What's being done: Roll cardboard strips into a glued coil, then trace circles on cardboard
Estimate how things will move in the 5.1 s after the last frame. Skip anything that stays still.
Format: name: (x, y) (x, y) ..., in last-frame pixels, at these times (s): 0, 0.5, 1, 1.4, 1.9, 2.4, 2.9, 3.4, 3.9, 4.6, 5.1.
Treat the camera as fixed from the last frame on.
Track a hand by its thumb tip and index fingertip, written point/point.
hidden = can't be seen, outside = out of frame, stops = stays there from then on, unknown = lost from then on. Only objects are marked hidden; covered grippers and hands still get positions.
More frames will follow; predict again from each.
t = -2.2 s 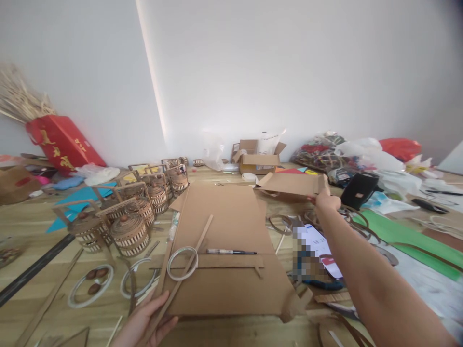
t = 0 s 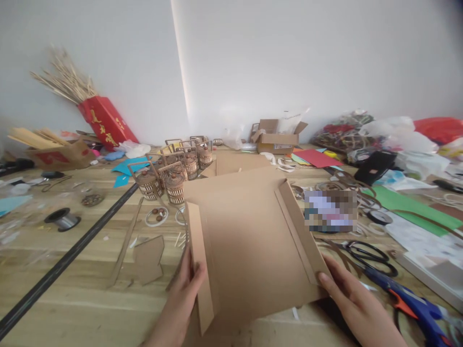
flattened brown cardboard box with folded flaps: (250, 247) (249, 244) (261, 245) (245, 229) (174, 217) (236, 225) (238, 230) (246, 223) (256, 253) (251, 285) (247, 294)
left hand: (203, 259)/(198, 244) (214, 257)/(209, 243) (214, 243)/(198, 222) (188, 230)/(194, 227) unknown
right hand: (319, 271)/(315, 255) (313, 278)/(319, 279) (338, 268)/(333, 267) (319, 325)/(306, 267) outside/(285, 297) (315, 287)/(280, 274) (299, 272)/(281, 265) (304, 270)/(291, 272) (326, 293)/(302, 293) outside/(304, 345) unknown

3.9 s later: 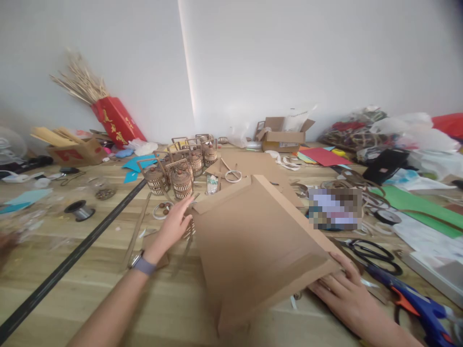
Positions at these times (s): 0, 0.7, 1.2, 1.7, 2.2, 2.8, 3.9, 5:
flattened brown cardboard box with folded flaps: (257, 246) (251, 275) (247, 285) (251, 286) (254, 282) (253, 284) (257, 289) (258, 290)
left hand: (191, 214)/(195, 199) (180, 227)/(203, 225) (190, 230)/(202, 227) (200, 232)/(208, 229) (201, 231)/(206, 230) (204, 235)/(205, 229) (213, 234)/(217, 227) (214, 232)/(217, 225)
right hand: (324, 284)/(300, 284) (331, 346)/(300, 331) unknown

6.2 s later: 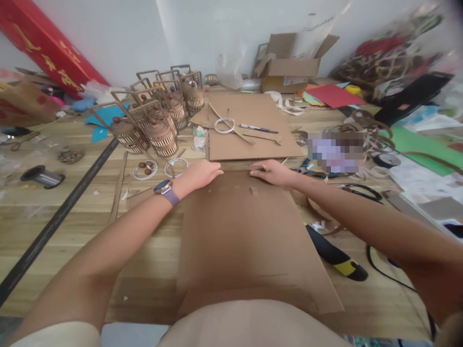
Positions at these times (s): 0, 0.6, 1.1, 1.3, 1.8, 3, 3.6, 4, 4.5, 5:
flattened brown cardboard box with folded flaps: (247, 233) (245, 212) (245, 187) (240, 187) (239, 190) (238, 188) (235, 191) (233, 190) (235, 190) (239, 196)
left hand: (222, 172)/(213, 176) (213, 147)/(208, 140) (228, 246)/(230, 226) (212, 237)/(208, 218) (200, 227)/(189, 222) (192, 231)/(192, 221) (196, 231)/(197, 220) (197, 232)/(199, 217) (196, 234)/(202, 216) (200, 237)/(205, 213)
right hand: (248, 172)/(247, 176) (250, 142)/(263, 155) (255, 130)/(266, 139) (255, 134)/(263, 141) (262, 234)/(279, 241) (269, 239)/(277, 252) (256, 232)/(277, 233) (256, 231)/(269, 233) (258, 229)/(277, 232) (257, 241)/(271, 236)

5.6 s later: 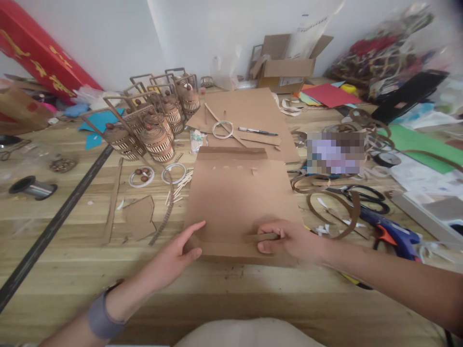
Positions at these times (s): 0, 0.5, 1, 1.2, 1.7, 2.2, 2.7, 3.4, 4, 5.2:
flattened brown cardboard box with folded flaps: (242, 202) (247, 203) (246, 205) (245, 205) (245, 204) (246, 210) (235, 209) (227, 203) (247, 197) (250, 199)
left hand: (201, 248)/(204, 224) (199, 242)/(200, 235) (198, 243)/(192, 240) (197, 244)/(188, 243) (197, 253)/(191, 243) (191, 278)/(204, 280) (204, 292)/(207, 293) (219, 272)/(221, 269) (268, 252)/(268, 266) unknown
right hand: (254, 250)/(267, 250) (236, 249)/(260, 240) (228, 254)/(239, 246) (229, 254)/(240, 248) (233, 263)/(246, 252) (228, 284)/(234, 291) (258, 259)/(263, 274) (299, 245)/(287, 225) (306, 224)/(300, 205) (357, 232)/(312, 205)

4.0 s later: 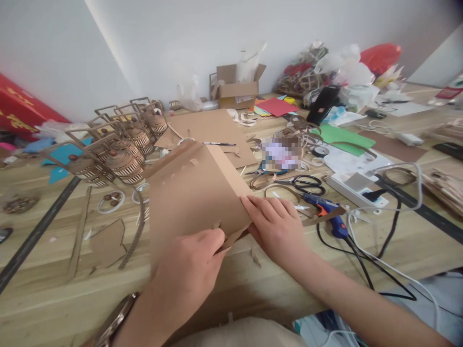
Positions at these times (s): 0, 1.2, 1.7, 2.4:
flattened brown cardboard box with folded flaps: (199, 200) (178, 199) (181, 195) (192, 226)
right hand: (249, 214)/(243, 200) (242, 207)/(227, 196) (254, 225)/(225, 212) (272, 250)/(238, 237)

